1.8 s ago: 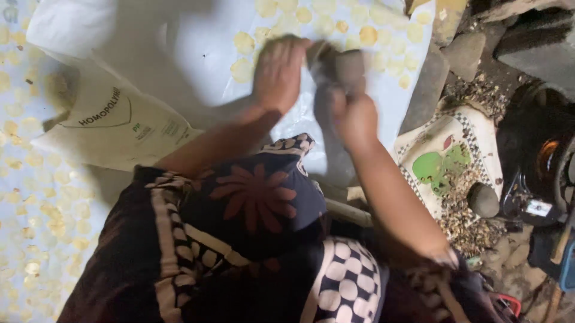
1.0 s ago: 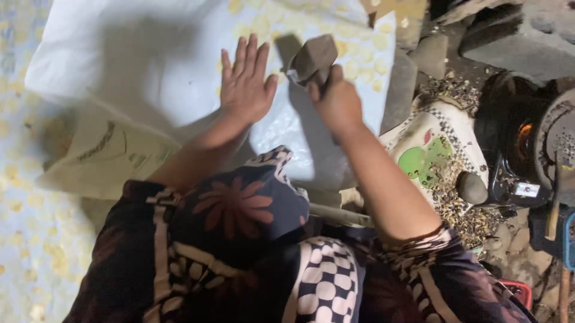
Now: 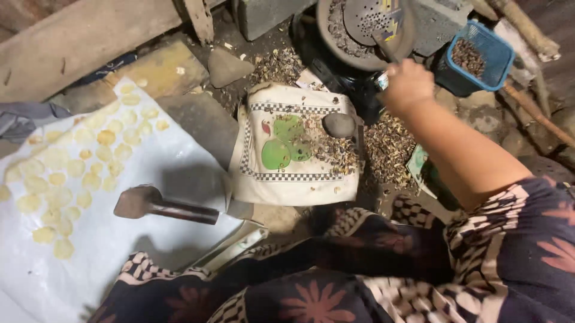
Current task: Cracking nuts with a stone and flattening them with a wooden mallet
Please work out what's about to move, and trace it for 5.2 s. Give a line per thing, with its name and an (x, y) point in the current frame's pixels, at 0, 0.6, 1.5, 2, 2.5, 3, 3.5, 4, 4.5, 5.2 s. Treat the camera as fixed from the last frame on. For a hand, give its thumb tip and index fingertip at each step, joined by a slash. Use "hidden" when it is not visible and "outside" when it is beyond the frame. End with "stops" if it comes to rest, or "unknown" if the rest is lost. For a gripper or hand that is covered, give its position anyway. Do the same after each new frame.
slotted ladle with wooden handle: (385, 47) (401, 52) (423, 58) (416, 61) (414, 62) (418, 66) (409, 65) (411, 81) (413, 94) (413, 94)
left hand: (341, 305)/(334, 287) (147, 291)/(130, 288) (187, 270)/(174, 276) (188, 270)/(172, 272) (186, 267)/(169, 275) (189, 267)/(173, 268) (186, 270)/(171, 268) (184, 272)/(170, 269) (178, 268)/(160, 274) (170, 263)/(154, 284)
right hand: (379, 92)/(384, 79) (434, 86)/(438, 62) (430, 81)/(430, 63) (418, 80)/(418, 64) (416, 76)/(420, 60) (431, 91)/(429, 73) (413, 78)/(415, 63) (418, 78)/(409, 82) (377, 165)/(364, 147) (373, 147)/(363, 138)

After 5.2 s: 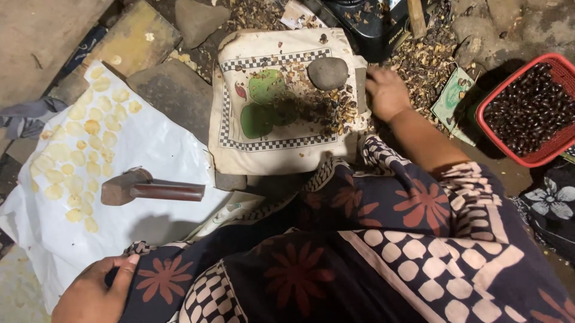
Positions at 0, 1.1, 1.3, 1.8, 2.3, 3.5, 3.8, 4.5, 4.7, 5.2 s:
left hand: (135, 255)/(129, 271) (139, 258)/(133, 268) (135, 264)/(130, 269) (133, 269)/(127, 273) (130, 266)/(124, 270) (125, 286)/(119, 283) (128, 277)/(122, 282) (132, 267)/(125, 273) stops
right hand: (376, 96)/(365, 85) (389, 117)/(369, 93) (401, 86)/(404, 81) (356, 34)/(354, 20) (378, 9)/outside (355, 89)/(354, 79) (296, 95)/(292, 84) (329, 95)/(326, 92) (386, 101)/(387, 100) (391, 94)/(391, 101)

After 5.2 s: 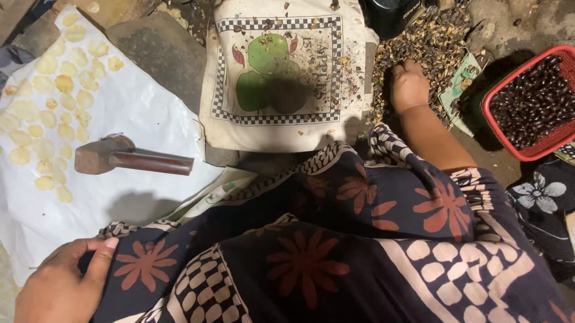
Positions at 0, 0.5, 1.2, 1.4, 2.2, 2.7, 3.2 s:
round grey stone: hidden hidden (349, 47) (337, 38) (340, 59) (346, 69) (328, 43)
left hand: (111, 241)/(104, 250) (114, 243)/(108, 246) (116, 257)/(107, 254) (155, 226)/(147, 209) (314, 66)/(325, 48) (328, 61)/(324, 43) (318, 60)/(304, 52)
right hand: (397, 74)/(396, 82) (333, 67)/(335, 61) (340, 48)/(352, 35) (327, 44)/(336, 25) (335, 61)/(344, 50) (344, 77)/(343, 56) (330, 56)/(327, 32)

